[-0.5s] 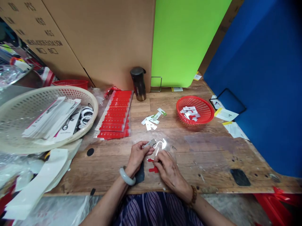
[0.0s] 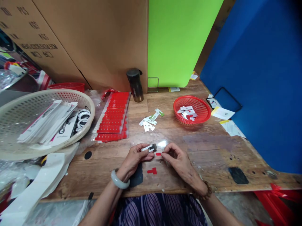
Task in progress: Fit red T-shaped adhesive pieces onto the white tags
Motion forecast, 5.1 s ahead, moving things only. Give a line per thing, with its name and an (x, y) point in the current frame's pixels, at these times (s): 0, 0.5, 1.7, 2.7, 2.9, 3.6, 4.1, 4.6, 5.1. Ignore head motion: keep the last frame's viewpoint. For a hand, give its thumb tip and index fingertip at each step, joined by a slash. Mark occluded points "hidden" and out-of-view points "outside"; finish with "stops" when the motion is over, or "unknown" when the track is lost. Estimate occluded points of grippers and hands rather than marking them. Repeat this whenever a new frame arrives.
white tag with dark end: (149, 149) (151, 154) (152, 153) (152, 151) (152, 150) (151, 152) (154, 151) (162, 161) (153, 151)
red T-shaped adhesive piece: (159, 154) (155, 154) (157, 153) (156, 152) (156, 151) (157, 153) (161, 153) (171, 162) (158, 151)
left hand: (151, 149)/(150, 146) (155, 158)/(156, 151) (157, 157)/(158, 151) (158, 152)/(156, 149) (157, 151)/(156, 148) (159, 153)/(156, 150) (163, 152)/(158, 149) (169, 161)/(167, 156) (156, 150)/(155, 148)
right hand: (162, 157)/(164, 158) (161, 152)/(161, 154) (161, 152)/(162, 154) (160, 152)/(160, 154) (160, 153)/(160, 154) (162, 151)/(160, 153) (166, 151)/(166, 141) (183, 145)/(180, 149) (178, 139)/(176, 138)

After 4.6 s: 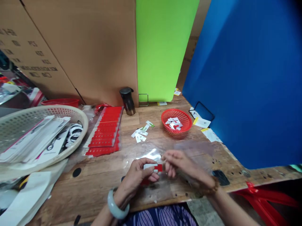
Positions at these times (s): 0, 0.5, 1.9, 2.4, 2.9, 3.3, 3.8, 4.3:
white tag with dark end: (151, 168) (143, 160) hidden hidden hidden hidden hidden hidden
red T-shaped adhesive piece: (159, 168) (148, 159) hidden hidden hidden hidden hidden hidden
white tag with dark end: hidden (148, 123) (148, 128) (140, 158) (140, 158) (137, 155) stops
left hand: (157, 167)/(156, 164) (146, 159)/(146, 157) (141, 155)/(139, 154) (144, 157)/(142, 157) (142, 158)/(140, 157) (139, 155)/(138, 153) stops
right hand: (167, 150)/(166, 155) (163, 146)/(162, 145) (153, 128)/(152, 128) (147, 162)/(146, 155) (147, 162)/(146, 154) (149, 174)/(146, 176) (150, 180)/(147, 183) (148, 181)/(146, 185)

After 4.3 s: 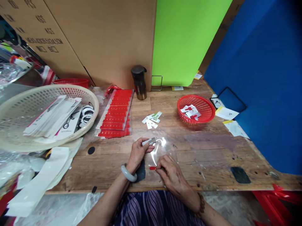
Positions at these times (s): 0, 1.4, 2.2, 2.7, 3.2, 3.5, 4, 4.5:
white tag with dark end: (149, 142) (154, 151) (154, 151) (156, 151) (154, 150) (153, 149) (154, 149) (156, 148)
red T-shaped adhesive piece: (153, 168) (157, 152) (157, 152) (157, 152) (158, 152) (157, 150) stops
left hand: (151, 142)/(149, 140) (157, 150)/(157, 149) (156, 150)/(157, 149) (156, 149)/(156, 149) (159, 151)/(157, 149) (159, 150)/(156, 148) (160, 150)/(156, 146) (157, 149)/(158, 145)
right hand: (160, 168)/(157, 172) (164, 152)/(164, 154) (163, 152)/(163, 154) (163, 151)/(163, 153) stops

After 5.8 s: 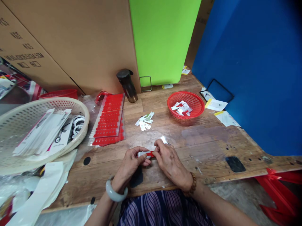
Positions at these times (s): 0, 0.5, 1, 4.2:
white tag with dark end: (145, 154) (144, 155) (152, 153) hidden
right hand: (157, 151)/(154, 147) (150, 153)/(153, 158) (155, 152)/(158, 154) (104, 134)/(106, 132)

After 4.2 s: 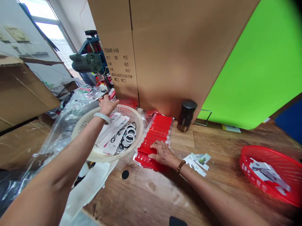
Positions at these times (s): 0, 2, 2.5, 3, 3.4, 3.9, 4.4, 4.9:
clear sheet of red T-shaped pieces: (155, 137) hidden hidden outside outside outside outside outside

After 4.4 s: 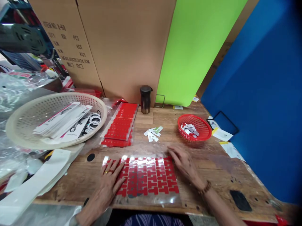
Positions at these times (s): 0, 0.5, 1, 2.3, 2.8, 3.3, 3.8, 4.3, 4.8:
clear sheet of red T-shaped pieces: (141, 176) (137, 177) (130, 177) stops
red T-shaped adhesive piece: (174, 189) (172, 189) (167, 186) (165, 188) (165, 188) (166, 189) (178, 170) (162, 130) (167, 139)
white tag with dark end: hidden hidden (160, 144) (165, 145) (165, 145) (165, 145) (165, 145) (163, 143) (158, 155)
left hand: (122, 176)/(124, 164) (138, 181)/(141, 165) (138, 184)/(142, 168) (159, 182)/(163, 167) (159, 182)/(163, 167) (160, 182)/(164, 168) (160, 183)/(164, 168) (159, 176)/(161, 165) (164, 162)/(162, 158)
right hand: (171, 152)/(167, 148) (153, 137)/(151, 132) (162, 146)/(161, 144) (172, 187)/(169, 191) (173, 189)/(170, 190) (174, 190)/(171, 194) (188, 176)/(184, 176) (166, 146)/(162, 132) (162, 155)/(168, 142)

